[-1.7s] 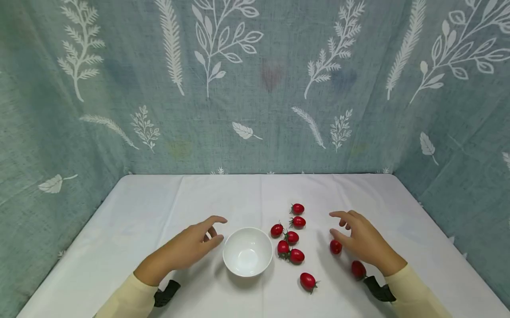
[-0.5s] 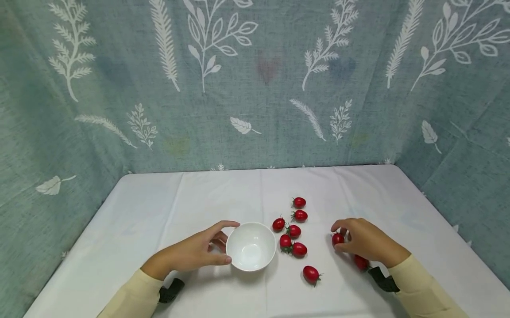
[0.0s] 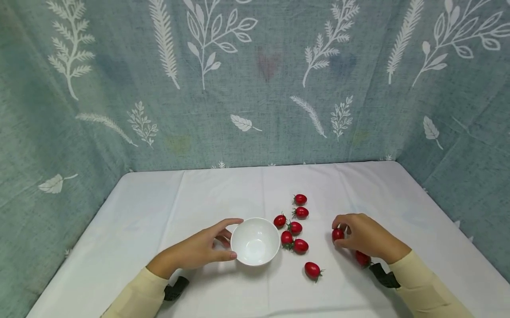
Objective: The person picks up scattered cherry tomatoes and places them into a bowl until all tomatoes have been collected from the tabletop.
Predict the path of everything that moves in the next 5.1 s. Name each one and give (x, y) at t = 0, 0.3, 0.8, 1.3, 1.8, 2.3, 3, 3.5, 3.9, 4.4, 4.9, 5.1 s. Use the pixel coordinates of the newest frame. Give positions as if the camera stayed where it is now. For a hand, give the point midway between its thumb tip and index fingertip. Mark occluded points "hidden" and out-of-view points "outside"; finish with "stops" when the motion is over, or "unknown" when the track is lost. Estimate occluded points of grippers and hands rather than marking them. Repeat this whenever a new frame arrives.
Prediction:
red cherry tomato: (338, 235) (327, 226) (289, 230) (267, 233) (259, 237) (258, 240) (251, 243) stops
right hand: (323, 238) (313, 230) (278, 233) (256, 237) (250, 240) (249, 243) (254, 235) (277, 228) (284, 225) (284, 229) (287, 231) (287, 232)

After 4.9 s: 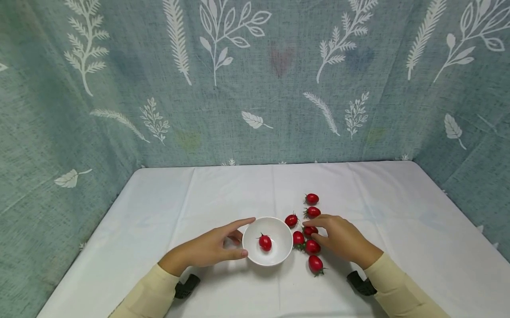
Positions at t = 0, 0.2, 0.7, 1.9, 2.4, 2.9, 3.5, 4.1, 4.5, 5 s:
red cherry tomato: (310, 231) (312, 232) (314, 231) (304, 229) (289, 233) (279, 233) (273, 236) (271, 240) stops
right hand: (298, 232) (299, 232) (301, 232) (291, 230) (277, 235) (266, 235) (261, 238) stops

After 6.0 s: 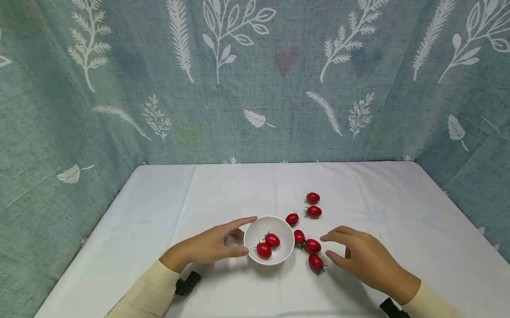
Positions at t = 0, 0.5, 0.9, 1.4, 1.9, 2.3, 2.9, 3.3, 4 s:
red cherry tomato: (379, 260) (379, 260) (379, 260) (379, 259) (376, 255) (366, 249) (335, 238) (311, 233) (281, 232)
right hand: (314, 248) (345, 255) (361, 259) (365, 261) (362, 257) (351, 254) (322, 241) (297, 235) (269, 233)

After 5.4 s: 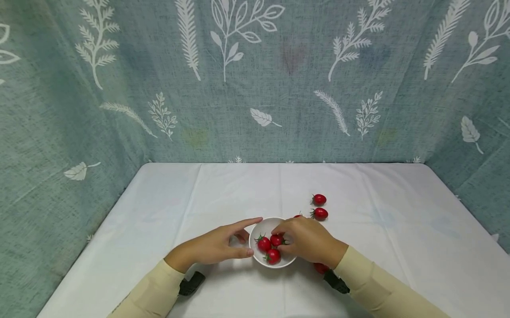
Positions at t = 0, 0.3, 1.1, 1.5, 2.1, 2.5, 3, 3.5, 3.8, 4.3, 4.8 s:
red cherry tomato: (298, 221) (298, 221) (298, 221) (298, 221) (304, 225) (304, 225) (305, 220) (304, 216) (298, 219) (288, 228) (283, 239)
right hand: (266, 242) (267, 240) (287, 219) (291, 221) (292, 226) (293, 226) (293, 223) (291, 218) (286, 221) (277, 230) (270, 242)

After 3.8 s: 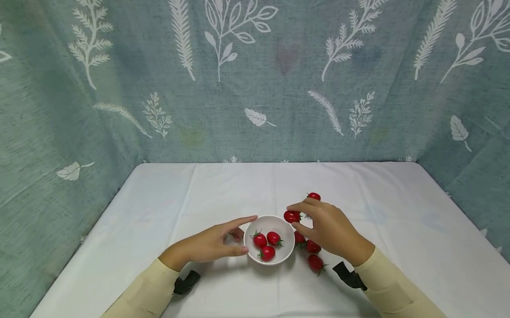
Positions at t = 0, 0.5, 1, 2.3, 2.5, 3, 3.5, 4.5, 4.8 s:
red cherry tomato: (292, 216) (282, 226) (277, 237) (280, 243) stops
right hand: (280, 219) (271, 228) (264, 239) (265, 239) (272, 230) (286, 216) (298, 213) (303, 216) (303, 217)

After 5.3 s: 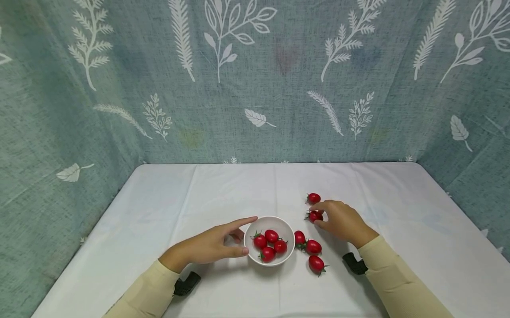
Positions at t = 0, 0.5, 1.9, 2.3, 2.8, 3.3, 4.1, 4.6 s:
red cherry tomato: (316, 216) (314, 215) (297, 218) (290, 223) (283, 230) (282, 234) stops
right hand: (303, 218) (301, 217) (285, 220) (278, 225) (272, 231) (270, 235) (268, 237) (274, 231)

